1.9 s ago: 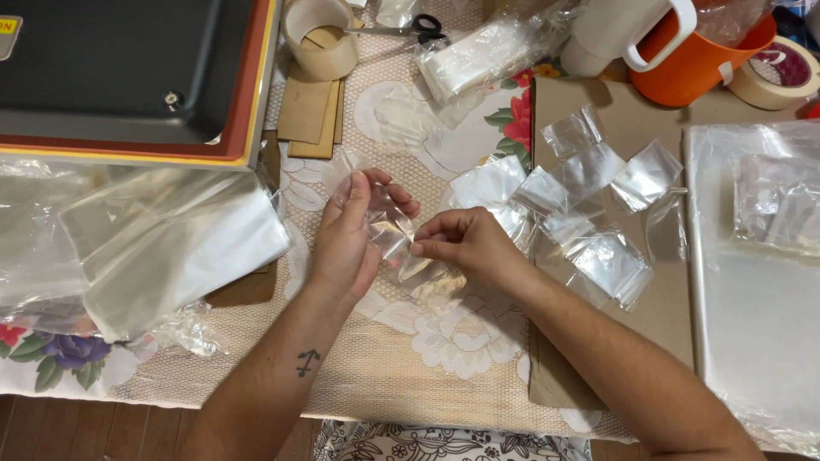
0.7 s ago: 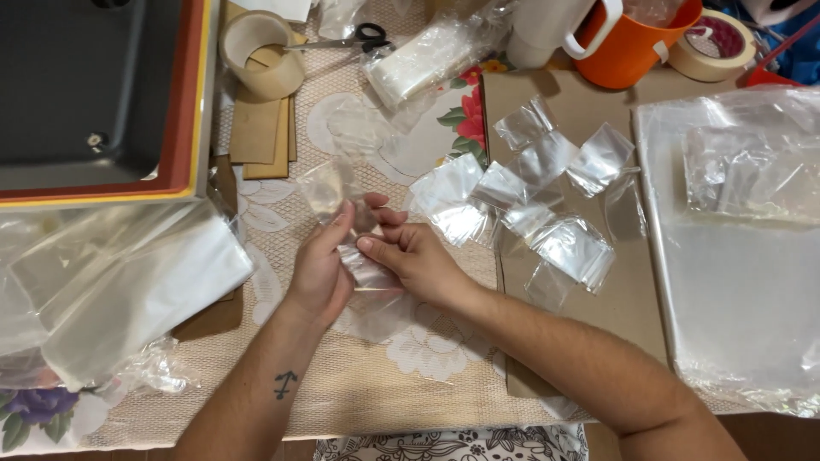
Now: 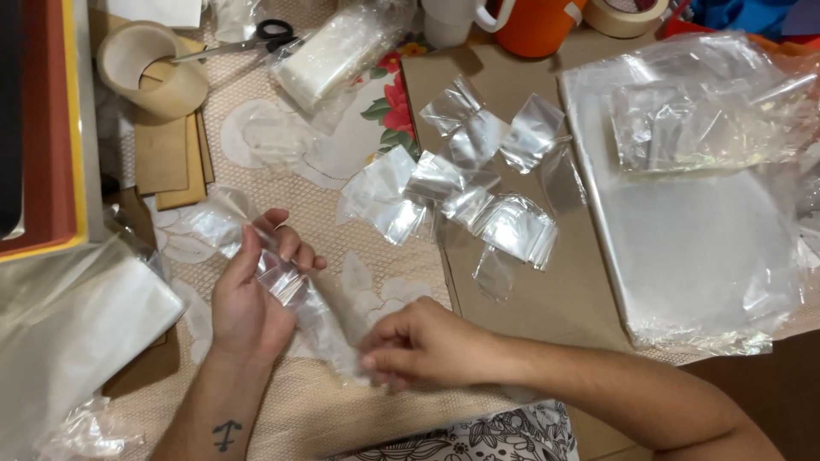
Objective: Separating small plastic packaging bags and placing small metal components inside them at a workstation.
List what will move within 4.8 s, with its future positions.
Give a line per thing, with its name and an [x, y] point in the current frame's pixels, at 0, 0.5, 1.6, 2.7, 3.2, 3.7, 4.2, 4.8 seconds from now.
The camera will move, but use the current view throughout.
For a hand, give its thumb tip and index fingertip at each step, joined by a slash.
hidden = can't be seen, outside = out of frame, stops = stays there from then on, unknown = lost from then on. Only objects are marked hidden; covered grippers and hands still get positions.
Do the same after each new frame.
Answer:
stack of clear plastic bags: [284, 282] [273, 273] [294, 287] [243, 279] [269, 280] [284, 285] [249, 268] [255, 273]
small clear plastic bag: [451, 105] [441, 110] [351, 225] [296, 249] hidden hidden hidden hidden
left hand: [247, 225]/[283, 219] [271, 229]/[280, 218] [307, 243]/[306, 240] [219, 222]/[251, 216] [215, 224]/[271, 210] [236, 228]/[288, 217] [189, 222]/[239, 205] [182, 218]/[235, 209]
right hand: [370, 364]/[364, 369] [439, 115]/[441, 75] [325, 212]/[336, 206] [273, 225]/[274, 225] [243, 232]/[265, 192] [241, 235]/[254, 177] [278, 289]/[298, 207] [272, 298]/[286, 232]

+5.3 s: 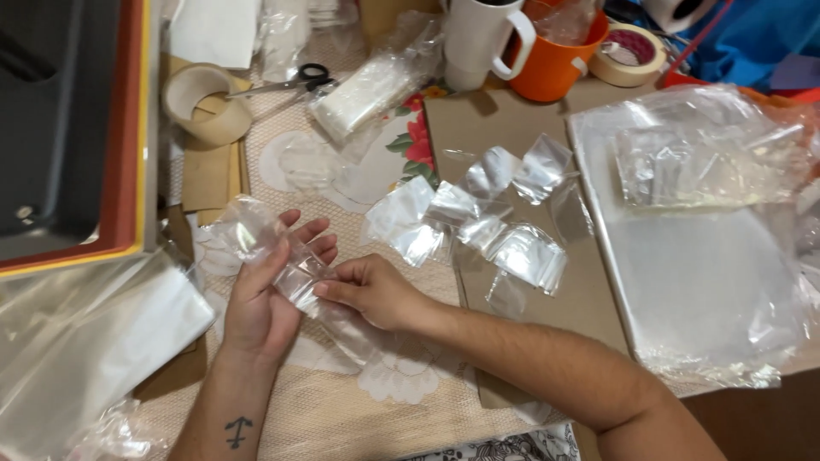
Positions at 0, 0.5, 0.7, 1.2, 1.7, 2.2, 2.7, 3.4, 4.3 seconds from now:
stack of clear plastic bags: [301, 279] [320, 285] [327, 301] [326, 303] [332, 309] [333, 307] [322, 291] [323, 297] [327, 308]
small clear plastic bag: [492, 172] [492, 172] [492, 172] [492, 172] [492, 172] [492, 172] [488, 172] [494, 170] [328, 169]
left hand: [282, 239]/[295, 216] [300, 245]/[308, 212] [298, 245]/[306, 226] [282, 239]/[289, 221] [304, 248]/[313, 227] [310, 240]/[342, 241] [306, 246]/[323, 242] [316, 249]/[332, 245] [299, 235]/[335, 247]
right hand: [317, 292]/[315, 296] [342, 292]/[338, 300] [348, 304]/[344, 309] [384, 317]/[380, 314] [305, 276]/[315, 280] [308, 267]/[305, 271] [501, 178]/[488, 153] [498, 174]/[509, 147] [306, 136]/[310, 132]

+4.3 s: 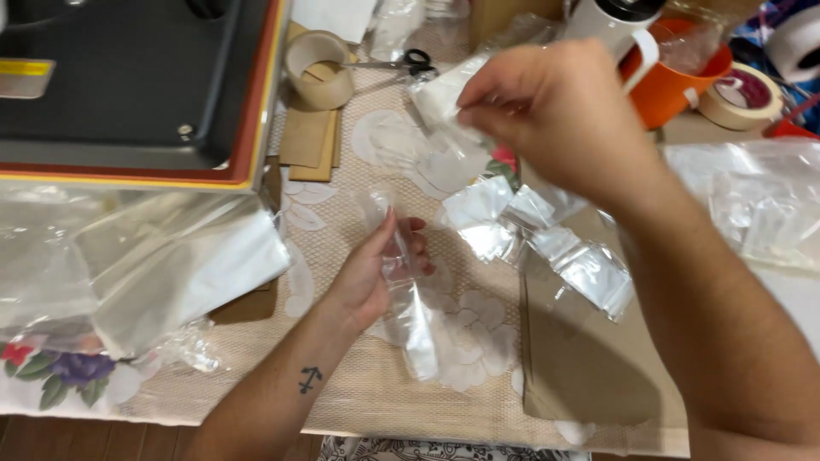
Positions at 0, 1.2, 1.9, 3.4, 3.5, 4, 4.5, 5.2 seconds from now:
stack of clear plastic bags: [404, 284] [396, 277] [412, 290] [412, 298] [413, 299] [389, 264] [389, 271] [401, 279]
small clear plastic bag: [455, 151] [420, 290] [412, 267] hidden hidden hidden hidden hidden
small clear plastic bag: [529, 207] [529, 207] [529, 207] [529, 207] [529, 207] [529, 207] [529, 215] [502, 206]
left hand: [394, 210]/[423, 229] [392, 215]/[409, 208] [433, 253]/[447, 244] [435, 252]/[442, 258] [433, 249]/[440, 259] [374, 211]/[387, 205] [385, 216]/[394, 210] [400, 224]/[404, 216]
right hand: [455, 115]/[462, 112] [428, 341]/[422, 325] [419, 235]/[419, 221] [412, 228]/[417, 185] [410, 220]/[413, 207] [406, 288]/[408, 295] [564, 218]/[556, 205] [523, 183]/[521, 180]

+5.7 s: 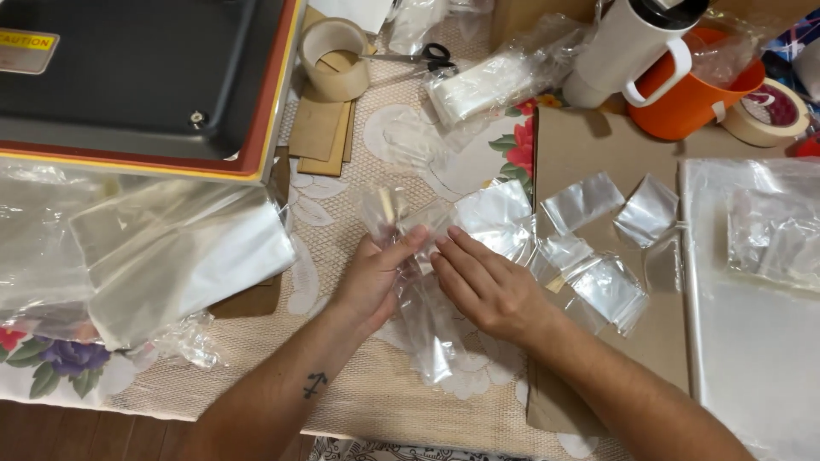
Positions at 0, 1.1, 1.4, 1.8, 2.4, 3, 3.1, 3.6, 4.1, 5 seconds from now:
stack of clear plastic bags: [413, 288] [420, 288] [418, 283] [418, 284] [422, 281] [432, 284] [433, 284] [416, 267] [440, 283] [442, 283]
small clear plastic bag: [442, 237] [465, 225] [434, 241] [439, 254] [445, 251] [446, 262] [448, 262] hidden hidden hidden
left hand: [426, 227]/[427, 222] [442, 253]/[436, 211] [436, 223]/[434, 216] [430, 226]/[431, 220] [444, 231]/[441, 225] [450, 237]/[447, 226] [445, 240]/[442, 230] [419, 221]/[417, 212] [447, 243]/[443, 236] [449, 240]/[444, 235]
right hand: [436, 260]/[432, 258] [462, 258]/[454, 251] [454, 263]/[452, 258] [440, 280]/[456, 261] [469, 235]/[474, 232] [449, 243]/[467, 229] [454, 239]/[469, 230] [508, 253]/[499, 296] [461, 236]/[473, 225] [454, 239]/[467, 227]

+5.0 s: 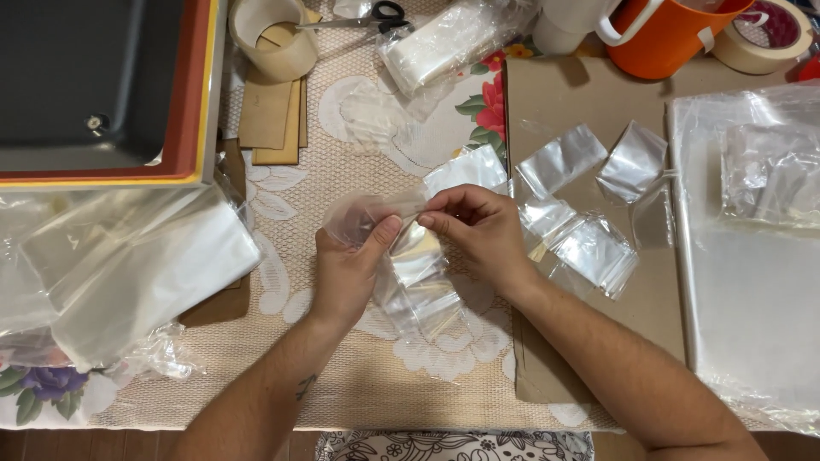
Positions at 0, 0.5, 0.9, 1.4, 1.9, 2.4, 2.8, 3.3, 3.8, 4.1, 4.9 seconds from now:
stack of clear plastic bags: [404, 266] [375, 258] [396, 266] [398, 265] [360, 243] [401, 261] [401, 262] [344, 234] [356, 247] [350, 241] [377, 252]
left hand: [405, 220]/[401, 215] [359, 200]/[355, 197] [390, 216]/[386, 214] [383, 213]/[379, 211] [348, 197]/[338, 196] [398, 223]/[388, 220] [398, 222]/[385, 218] [329, 188]/[319, 187] [365, 209]/[351, 208] [352, 197]/[344, 192] [336, 196]/[373, 192]
right hand: [412, 218]/[425, 203] [443, 298]/[435, 293] [402, 241]/[418, 209] [424, 218]/[431, 209] [437, 296]/[434, 290] [405, 236]/[417, 211] [419, 219]/[422, 205] [421, 278]/[420, 276] [376, 225]/[370, 193] [377, 208]/[368, 201] [357, 155]/[351, 149]

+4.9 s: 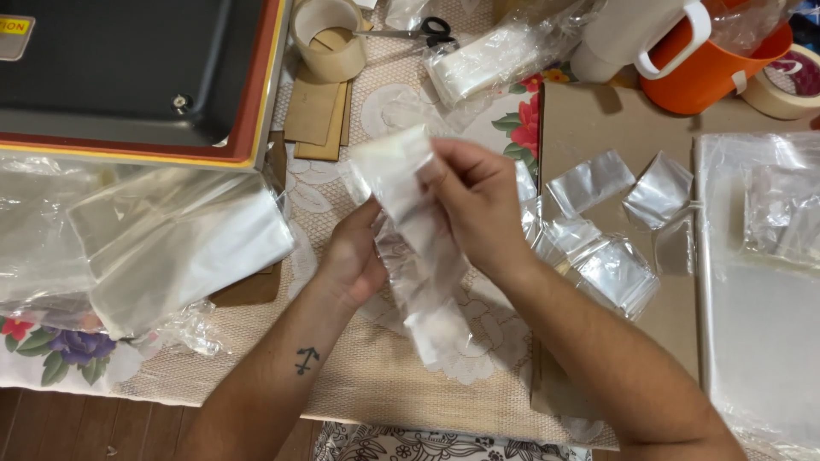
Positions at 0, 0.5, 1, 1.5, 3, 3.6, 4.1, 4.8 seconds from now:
stack of clear plastic bags: [413, 250] [412, 259] [409, 254] [414, 253] [377, 218] [377, 218] [392, 230] [385, 216]
left hand: [374, 194]/[409, 194] [377, 202]/[404, 201] [377, 203]/[401, 195] [396, 220]/[403, 214] [340, 167]/[377, 159] [342, 163]/[384, 163] [360, 171]/[392, 168] [338, 159]/[366, 148]
right hand: [414, 154]/[407, 148] [404, 202]/[400, 193] [411, 200]/[428, 178] [413, 195]/[430, 184] [427, 263]/[427, 239] [379, 248]/[386, 255] [424, 270]/[435, 285] [448, 251]/[438, 244]

